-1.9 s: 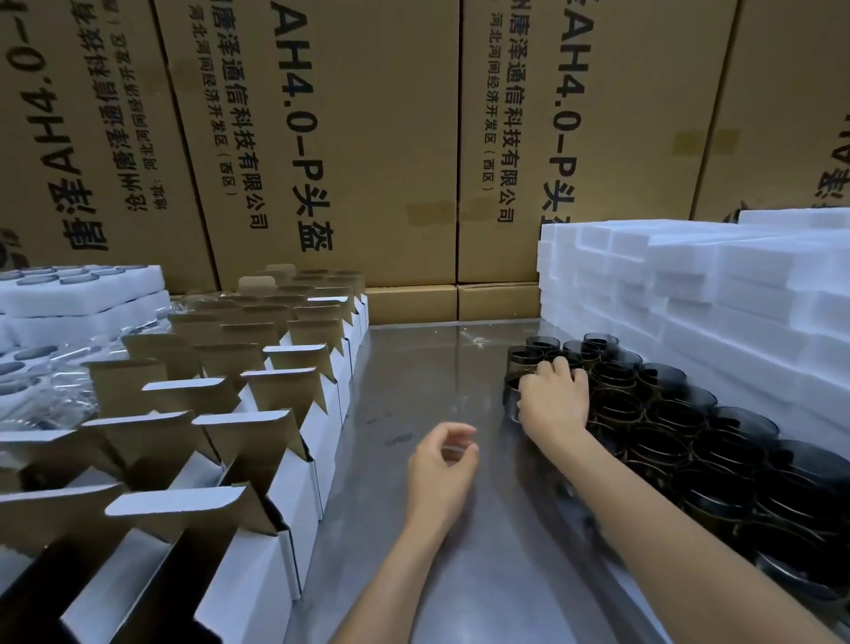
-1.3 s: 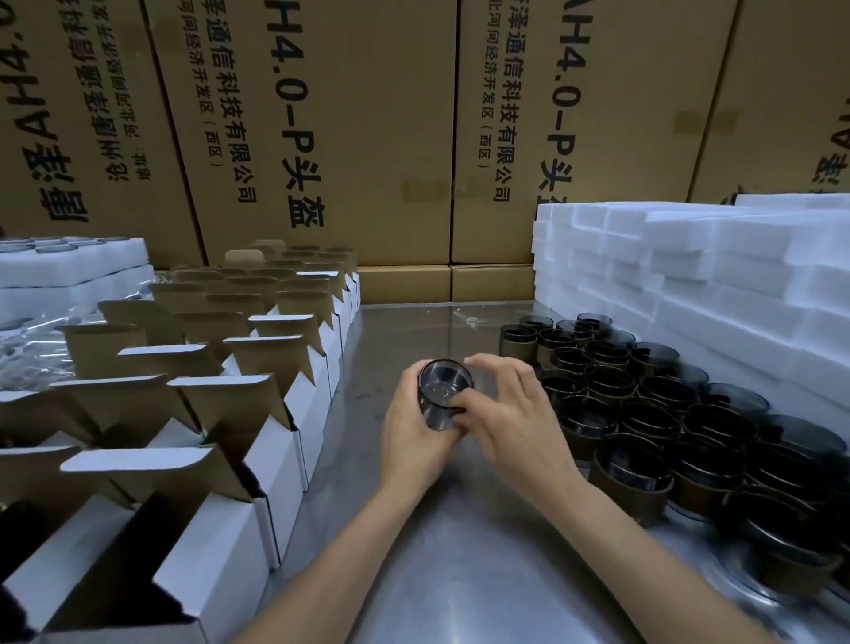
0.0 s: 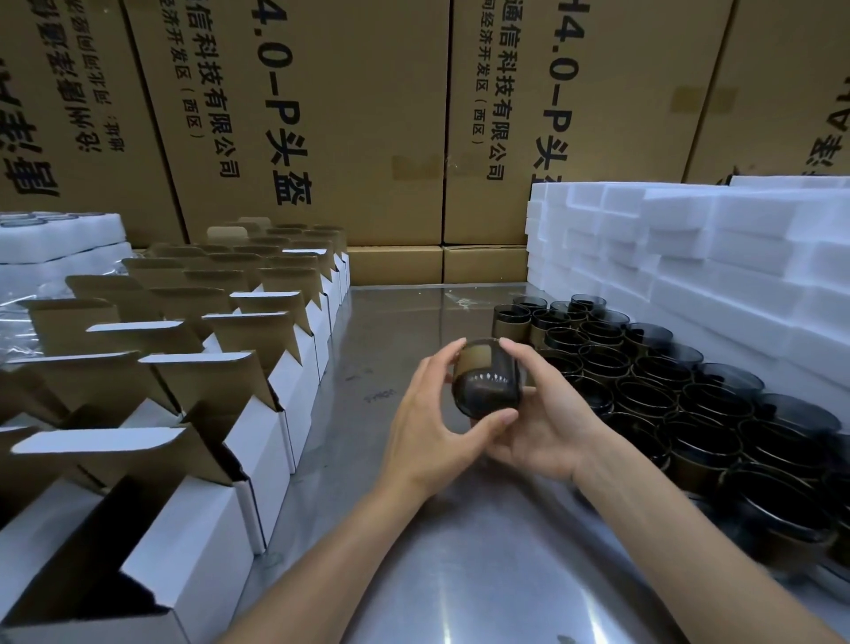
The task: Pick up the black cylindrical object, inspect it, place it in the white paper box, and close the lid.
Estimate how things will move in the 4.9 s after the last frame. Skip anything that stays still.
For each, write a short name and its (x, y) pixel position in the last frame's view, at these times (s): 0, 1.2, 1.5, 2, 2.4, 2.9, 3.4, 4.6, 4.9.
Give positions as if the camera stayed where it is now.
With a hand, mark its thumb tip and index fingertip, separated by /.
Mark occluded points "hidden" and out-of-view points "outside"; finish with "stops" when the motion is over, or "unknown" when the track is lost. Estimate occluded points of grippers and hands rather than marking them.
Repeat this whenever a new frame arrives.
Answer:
black glass cup with brown band: (486, 378) (465, 370) (458, 359) (464, 369) (478, 380) (474, 379) (488, 368) (477, 349) (515, 354)
white paper box: (126, 558) (126, 558) (126, 558) (126, 558) (126, 558) (126, 558) (386, 441) (453, 413) (440, 411)
left hand: (515, 416)/(471, 342) (484, 398)/(453, 341) (471, 391)/(436, 342) (461, 401)/(445, 343) (455, 423)/(459, 350) (277, 548)/(165, 494) (468, 410)/(509, 411) (402, 353)/(412, 332) (369, 362)/(382, 332)
right hand: (491, 342)/(459, 385) (471, 355)/(465, 363) (481, 362)/(451, 373) (474, 382)/(454, 371) (464, 385)/(467, 370) (466, 388)/(465, 368) (472, 387)/(470, 380) (468, 358)/(464, 330) (515, 357)/(514, 330)

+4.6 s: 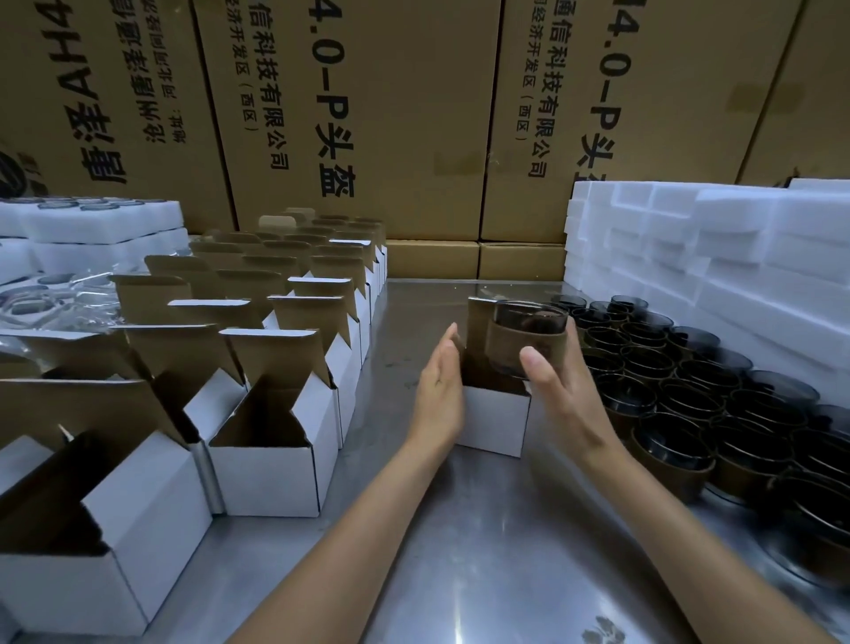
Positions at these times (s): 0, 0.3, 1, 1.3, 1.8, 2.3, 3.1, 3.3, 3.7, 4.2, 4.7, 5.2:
black glass cup with brown band: (526, 340) (562, 348) (552, 347) (512, 350) (498, 368) (503, 383) hidden hidden hidden hidden hidden hidden
white paper box: (494, 402) (481, 400) (494, 404) (500, 408) (500, 406) (501, 406) (483, 423) (486, 423) (487, 425) (491, 428) stops
left hand: (447, 342)/(456, 323) (414, 349)/(427, 321) (508, 396)/(463, 333) (517, 401)/(472, 336) (514, 402)/(472, 335) (494, 364)/(459, 326) (483, 353)/(479, 351) (481, 374)/(491, 360) (478, 374)/(480, 388) (484, 373)/(496, 371) (487, 402)/(484, 385) (491, 387)/(493, 382)
right hand: (518, 348)/(513, 321) (564, 349)/(559, 325) (539, 353)/(562, 332) (504, 365)/(529, 362) (500, 380)/(498, 378) (573, 328)/(552, 309) (489, 386)/(480, 358) (497, 379)/(489, 362) (518, 359)/(489, 376) (499, 387)/(484, 371) (496, 392)/(486, 373) (510, 387)/(483, 374)

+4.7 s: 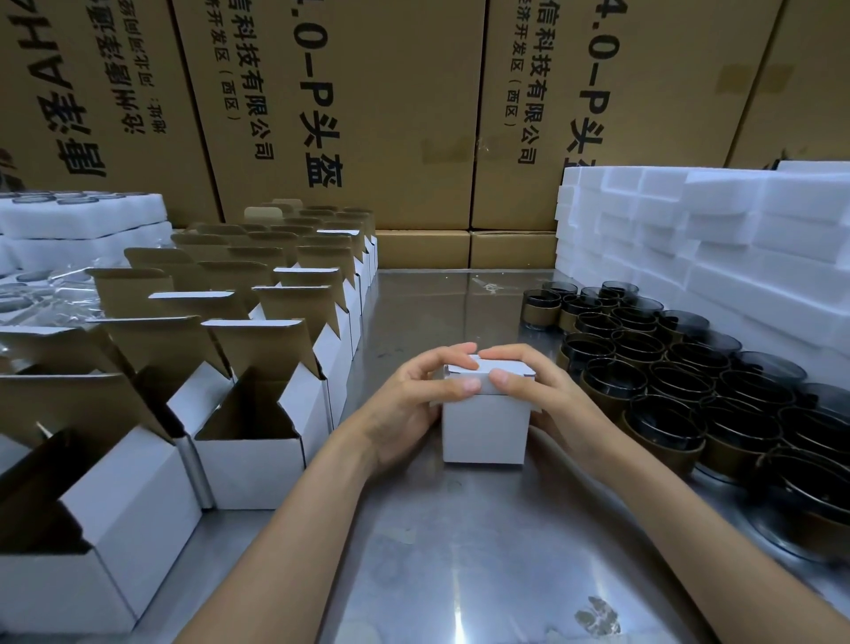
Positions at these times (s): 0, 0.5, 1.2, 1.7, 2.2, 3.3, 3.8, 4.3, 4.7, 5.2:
black glass cup with brown band: (539, 308) (539, 308) (539, 308) (539, 308) (539, 308) (539, 308) (530, 313) (519, 320) (492, 353) (488, 346)
white paper box: (485, 414) (485, 414) (475, 354) hidden hidden hidden (410, 259) stops
left hand: (478, 388)/(474, 371) (481, 373)/(484, 368) (489, 376)/(487, 333) unknown
right hand: (487, 378)/(477, 360) (501, 372)/(474, 361) (527, 352)/(528, 335) unknown

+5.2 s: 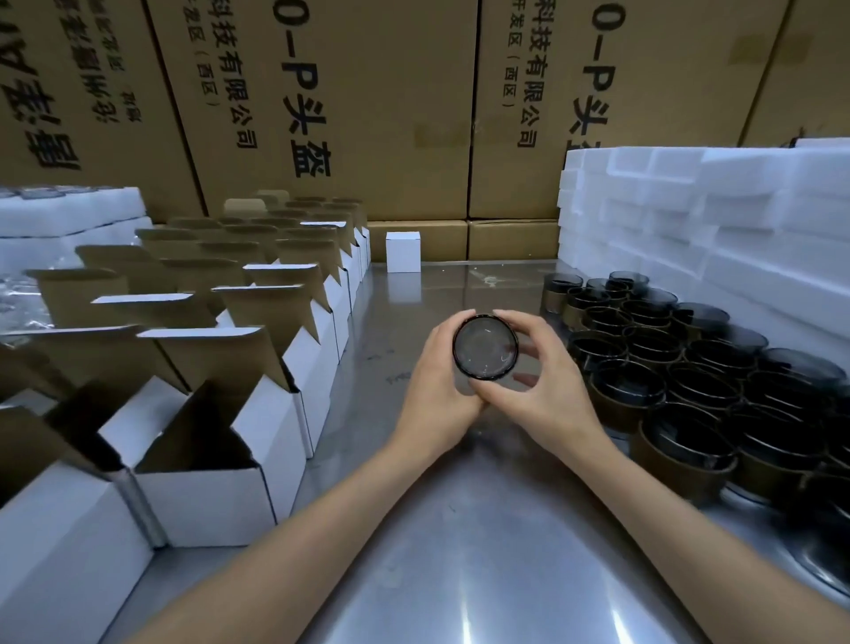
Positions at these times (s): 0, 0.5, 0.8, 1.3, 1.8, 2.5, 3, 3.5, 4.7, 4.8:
black glass cup with brown band: (485, 348) (490, 357) (480, 348) (482, 342) (511, 351) (498, 334) (497, 334) (501, 341) (510, 360) (511, 361)
left hand: (486, 385)/(475, 314) (511, 347)/(504, 371) (442, 300)/(482, 387) (448, 315)/(484, 361) (513, 367)/(477, 320) (513, 380)/(476, 309) (504, 367)/(470, 307) (506, 372)/(483, 309) (496, 397)/(470, 318) (486, 403)/(471, 327)
right hand: (473, 379)/(494, 312) (503, 332)/(479, 341) (501, 337)/(482, 359) (497, 354)/(474, 341) (522, 330)/(475, 345) (514, 336)/(481, 339) (539, 313)/(471, 349) (488, 350)/(512, 328) (478, 381)/(527, 319) (478, 384)/(533, 325)

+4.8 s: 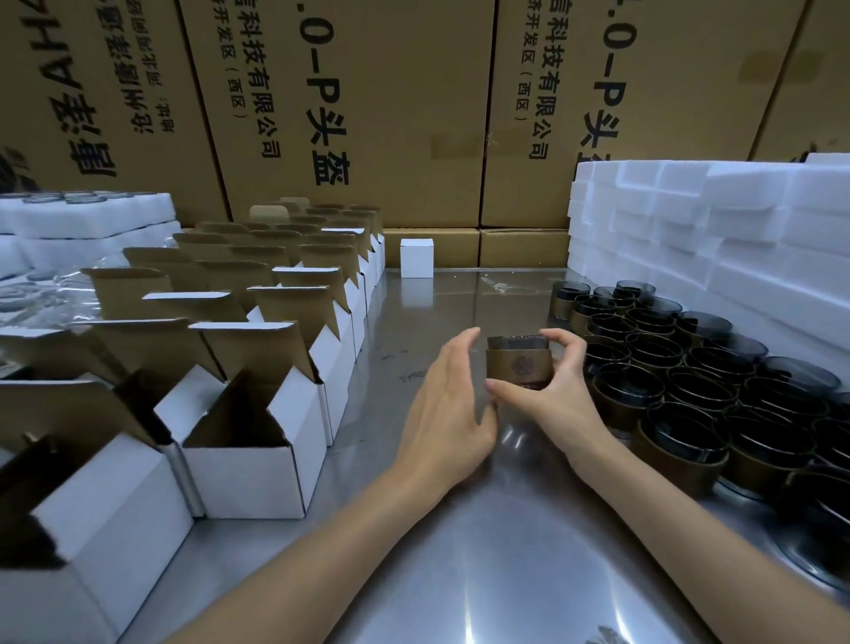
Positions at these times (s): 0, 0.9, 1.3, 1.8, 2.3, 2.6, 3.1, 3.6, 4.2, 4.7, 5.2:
black glass cup with brown band: (518, 361) (528, 357) (566, 343) (500, 344) (522, 335) (509, 335) (493, 360) (495, 376) hidden hidden hidden
white paper box: (255, 447) (435, 422) (460, 387) (468, 393) (473, 393) (489, 400) (492, 404) (493, 403) (489, 408) (489, 408) (496, 408)
left hand: (494, 399)/(481, 329) (506, 425)/(530, 377) (536, 359)/(557, 302) (459, 322)/(459, 303) (435, 336)/(444, 325) (463, 345)/(467, 324) (472, 345)/(468, 326) (470, 345)/(472, 335) (472, 350)/(460, 312) (451, 341)/(489, 356) (502, 363)/(502, 348)
right hand: (486, 382)/(539, 328) (499, 371)/(550, 332) (525, 347)/(560, 322) (468, 375)/(505, 302) (487, 363)/(538, 307) (486, 367)/(530, 299) (486, 364)/(494, 379) (539, 329)/(515, 329) (529, 333)/(505, 338) (508, 346)/(493, 349) (518, 340)/(492, 353)

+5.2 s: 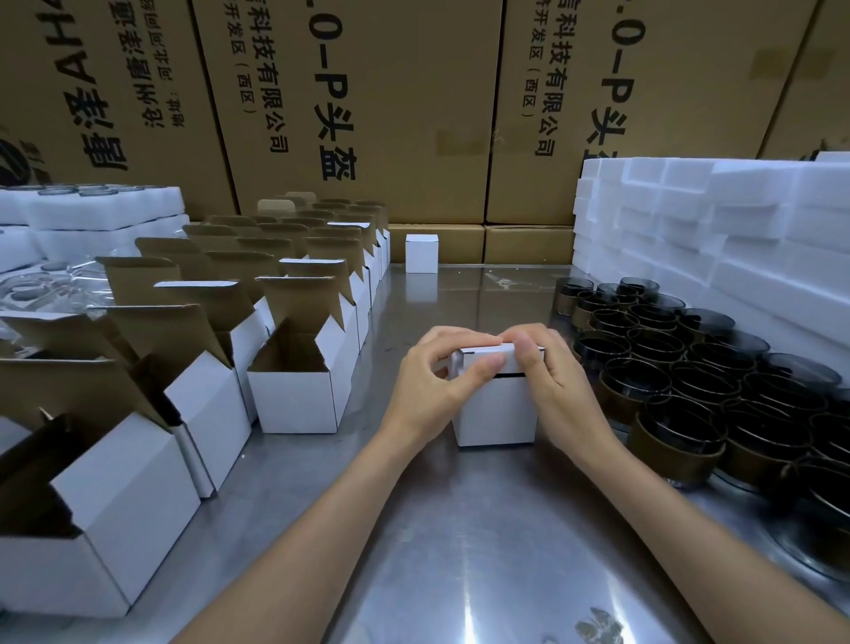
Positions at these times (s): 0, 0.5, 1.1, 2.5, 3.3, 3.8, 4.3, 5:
black glass cup with brown band: (592, 312) (592, 312) (592, 312) (592, 312) (592, 312) (592, 312) (592, 312) (457, 343)
white paper box: (495, 397) (492, 398) (473, 342) (448, 246) stops
left hand: (503, 354)/(503, 340) (496, 356)/(507, 351) (452, 322)/(470, 308) (449, 305)/(448, 278) (450, 305)/(450, 278) (445, 306)/(445, 282) (450, 345)/(475, 327) (463, 361)/(447, 332)
right hand: (519, 332)/(493, 344) (516, 350)/(487, 350) (484, 379)/(477, 341) (451, 269)/(453, 248) (464, 270)/(468, 256) (467, 277)/(474, 270) (507, 316)/(530, 301) (462, 349)/(457, 330)

